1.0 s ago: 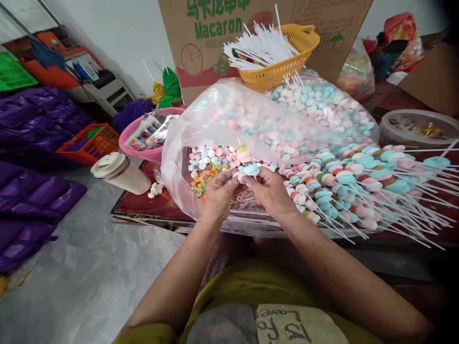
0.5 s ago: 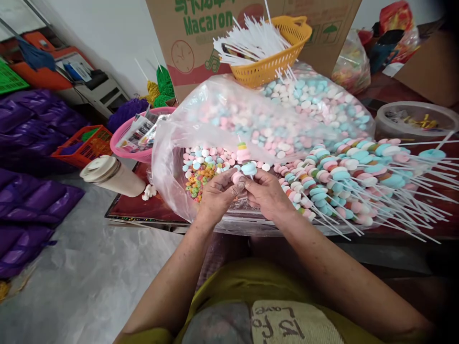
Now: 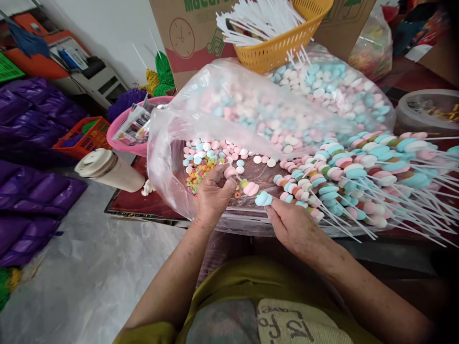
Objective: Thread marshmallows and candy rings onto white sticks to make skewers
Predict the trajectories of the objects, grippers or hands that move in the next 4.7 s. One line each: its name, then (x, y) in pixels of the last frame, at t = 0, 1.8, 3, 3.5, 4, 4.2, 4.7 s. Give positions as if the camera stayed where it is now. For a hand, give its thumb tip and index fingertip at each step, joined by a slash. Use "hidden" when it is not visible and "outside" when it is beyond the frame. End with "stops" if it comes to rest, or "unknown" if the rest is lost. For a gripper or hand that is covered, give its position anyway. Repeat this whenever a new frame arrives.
marshmallow skewer with pink and blue pieces: (256, 194) (245, 201) hidden hidden hidden hidden hidden
left hand: (236, 176)/(232, 166) (236, 166)/(239, 172) (228, 199)/(229, 199) (226, 215)/(226, 213) (219, 217)/(220, 210) (212, 215)/(213, 215) (206, 216)/(209, 210)
right hand: (266, 207)/(270, 218) (250, 212)/(256, 230) unknown

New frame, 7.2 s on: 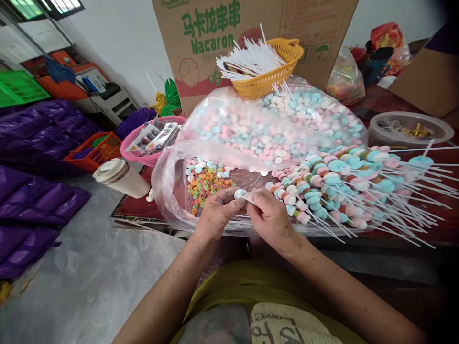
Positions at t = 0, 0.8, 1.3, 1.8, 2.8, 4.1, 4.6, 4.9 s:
white skewer stick: (250, 199) (251, 203) hidden hidden (286, 182) (256, 207) (255, 213) (253, 216)
blue and white marshmallow: (240, 194) (237, 195) (236, 194) (226, 195) (248, 198) (239, 198) (244, 206) (244, 210)
left hand: (248, 201)/(246, 194) (241, 197)/(237, 190) (238, 198)/(233, 190) (229, 200)/(225, 190) (246, 201)/(248, 197) (245, 204)/(240, 194) (243, 216)/(246, 205) (245, 216)/(247, 207)
right hand: (252, 202)/(241, 200) (262, 215)/(252, 205) (256, 207)/(249, 202) (251, 210)/(244, 208) (300, 165)/(293, 170) (275, 221)/(260, 203) (274, 228)/(262, 214) (268, 229)/(259, 221)

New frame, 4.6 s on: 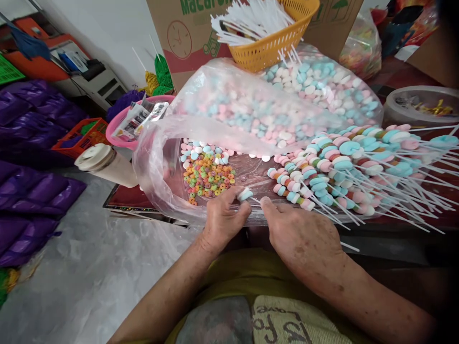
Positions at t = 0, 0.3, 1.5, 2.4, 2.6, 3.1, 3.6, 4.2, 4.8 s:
white skewer stick: (257, 202) (255, 205) (252, 195) (257, 195) (253, 196) (252, 195) (251, 194) (245, 191) (250, 190)
blue and white marshmallow: (245, 195) (245, 198) (257, 198) (260, 198) (256, 199) (254, 197) (253, 196) (247, 193) (251, 191)
red candy ring: hidden hidden hidden (254, 193) (251, 194) (249, 192) (247, 192) (242, 189) (246, 186)
yellow candy ring: hidden hidden hidden hidden hidden (240, 185) (232, 179) (229, 171) (234, 172)
left hand: (243, 205)/(247, 194) (246, 205)/(248, 195) (226, 181)/(227, 182) (229, 180)/(233, 182) (230, 180)/(232, 180) (240, 185)/(232, 182) (234, 179)/(230, 178) (230, 172)/(226, 173) (236, 169)/(233, 170)
right hand: (278, 218)/(264, 203) (271, 218)/(261, 210) (264, 204)/(265, 213) (265, 203)/(270, 216) (263, 203)/(265, 215) (264, 206)/(264, 214) (265, 205)/(263, 212) (258, 201)/(255, 206) (263, 203)/(258, 207)

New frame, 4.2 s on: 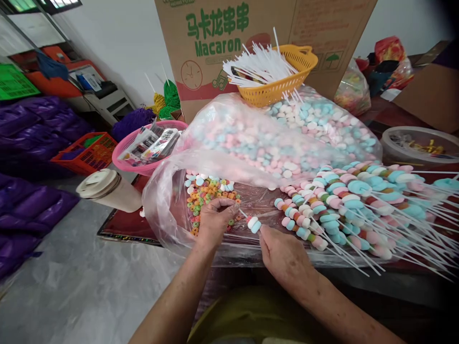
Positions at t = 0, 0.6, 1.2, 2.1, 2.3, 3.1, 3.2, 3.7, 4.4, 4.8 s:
white skewer stick: (252, 223) (258, 222) (248, 176) (267, 194) (276, 204) (262, 231) (260, 230) (257, 229) (253, 229) (245, 234)
blue and white marshmallow: (254, 225) (259, 223) (249, 176) (268, 197) (277, 207) (269, 238) (266, 237) (261, 234) (255, 229) (246, 237)
red candy ring: (249, 220) (254, 218) hidden hidden hidden (261, 230) (259, 229) hidden hidden hidden
yellow candy ring: (237, 204) (243, 206) hidden hidden (272, 192) (258, 226) (255, 226) (253, 226) hidden hidden
small blue and white marshmallow: hidden hidden hidden (260, 224) (261, 216) (237, 207) (238, 210) (242, 214) (246, 222) (243, 229)
left hand: (239, 205)/(234, 204) (246, 204)/(242, 203) (233, 188)/(236, 184) (260, 221)/(253, 214) (264, 227)/(257, 209) (242, 212)/(235, 202) (242, 214)/(236, 202) (239, 223)/(241, 211) (246, 232)/(243, 218) (241, 214)/(246, 227)
right hand: (266, 236)/(264, 241) (273, 240)/(267, 242) (255, 182)/(252, 183) unknown

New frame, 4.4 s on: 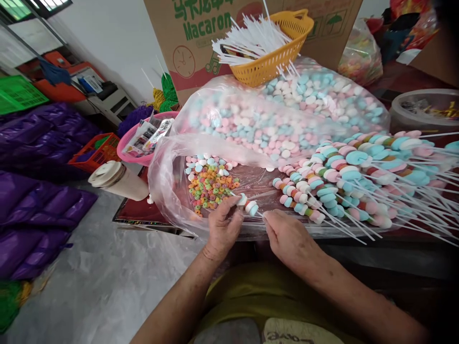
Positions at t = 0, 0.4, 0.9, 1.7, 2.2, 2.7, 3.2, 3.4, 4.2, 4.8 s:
white skewer stick: (250, 206) (242, 212) (270, 202) (278, 208) (255, 209) (252, 204) (246, 204) (247, 200) (242, 188) (229, 159)
blue and white marshmallow: (252, 207) (244, 216) (274, 206) (283, 214) (259, 213) (257, 209) (251, 209) (252, 204) (247, 191) (231, 159)
red candy ring: hidden hidden (270, 202) (278, 207) (254, 209) (253, 204) (247, 204) (247, 199) hidden hidden
small blue and white marshmallow: (242, 200) (239, 206) (264, 197) (272, 200) (247, 205) (246, 199) (240, 200) (241, 195) (239, 186) (225, 156)
orange candy ring: hidden hidden hidden hidden (240, 201) (239, 194) (234, 196) (234, 190) hidden hidden
left hand: (242, 209)/(238, 196) (237, 193)/(242, 204) (238, 185)/(240, 185) (237, 201)/(240, 202) (237, 197)/(235, 195) (229, 189)/(228, 190) (224, 186)/(224, 187) (218, 183)/(218, 185) (233, 178)/(232, 180) (225, 172)/(223, 167)
right hand: (267, 219)/(266, 229) (251, 228)/(246, 232) (278, 214)/(286, 226) (286, 222)/(294, 239) (268, 222)/(272, 234) (263, 217)/(268, 229) (258, 215)/(262, 226) (259, 213)/(265, 224) (250, 198)/(250, 206) (235, 168)/(233, 164)

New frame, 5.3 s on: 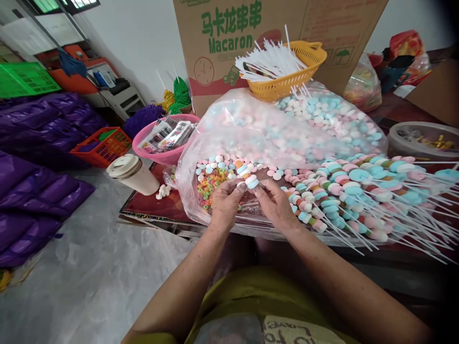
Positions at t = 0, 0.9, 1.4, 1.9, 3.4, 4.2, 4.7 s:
white skewer stick: (248, 177) (268, 184) (259, 203) (257, 206) hidden hidden hidden
blue and white marshmallow: (252, 182) (271, 190) (267, 210) (262, 212) hidden hidden hidden
small blue and white marshmallow: (243, 171) (265, 177) (256, 200) (253, 202) hidden hidden hidden
orange candy ring: (239, 164) (263, 168) (250, 193) (249, 196) hidden hidden hidden
left hand: (249, 184)/(244, 182) (244, 183)/(237, 178) (246, 192)/(238, 180) (242, 197)/(247, 189) (254, 215)/(253, 217) (243, 219)/(241, 222) (242, 222)/(243, 221)
right hand: (251, 189)/(251, 192) (269, 200)/(272, 214) (272, 220)/(279, 233) (272, 225)/(272, 233) unknown

